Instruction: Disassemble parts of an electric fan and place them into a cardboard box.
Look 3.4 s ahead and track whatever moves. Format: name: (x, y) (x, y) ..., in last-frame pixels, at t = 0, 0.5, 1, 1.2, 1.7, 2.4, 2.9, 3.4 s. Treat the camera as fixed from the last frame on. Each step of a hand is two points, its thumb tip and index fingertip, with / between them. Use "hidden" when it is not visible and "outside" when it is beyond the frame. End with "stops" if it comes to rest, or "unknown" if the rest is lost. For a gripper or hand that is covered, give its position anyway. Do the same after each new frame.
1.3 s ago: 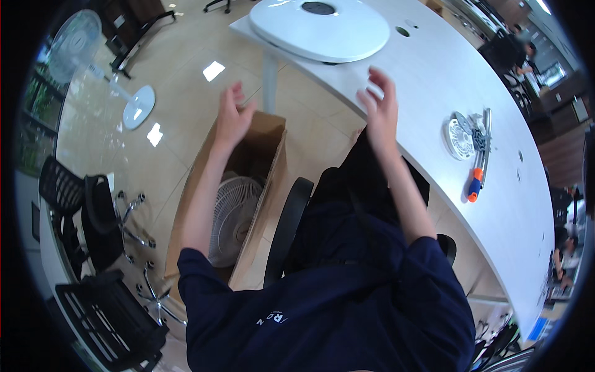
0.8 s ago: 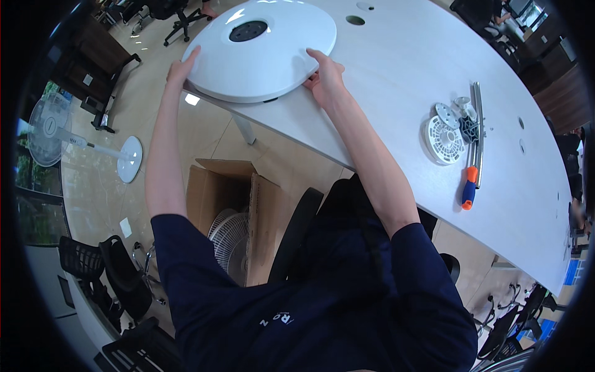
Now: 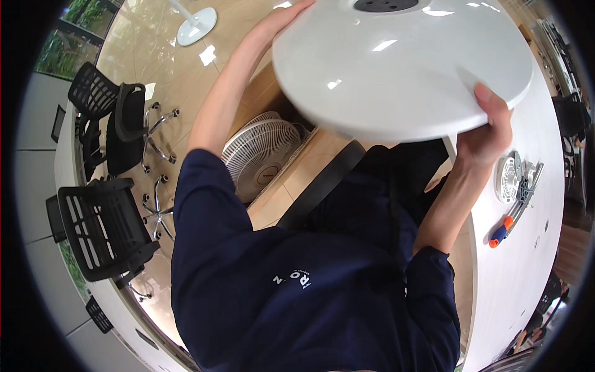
white round fan base: (400, 58) (249, 150) (234, 162) (258, 162) (279, 155) (296, 149) (282, 156) (266, 159)
white wire fan grilles: (263, 156) (263, 156) (246, 157) (255, 160) (257, 162) (261, 167) (262, 168) (259, 162)
left hand: outside/(323, 9) (218, 131)/(234, 131) (243, 158)/(230, 150) (251, 165)/(228, 146) (249, 163)/(224, 153) (254, 169)/(245, 162) (254, 179)/(249, 173) (251, 165)/(236, 150)
right hand: (481, 87)/(476, 54) (294, 88)/(286, 95) (286, 104)/(289, 108) (305, 108)/(308, 111) (332, 105)/(335, 110) (355, 96)/(358, 96) (334, 103)/(336, 110) (290, 121)/(294, 128)

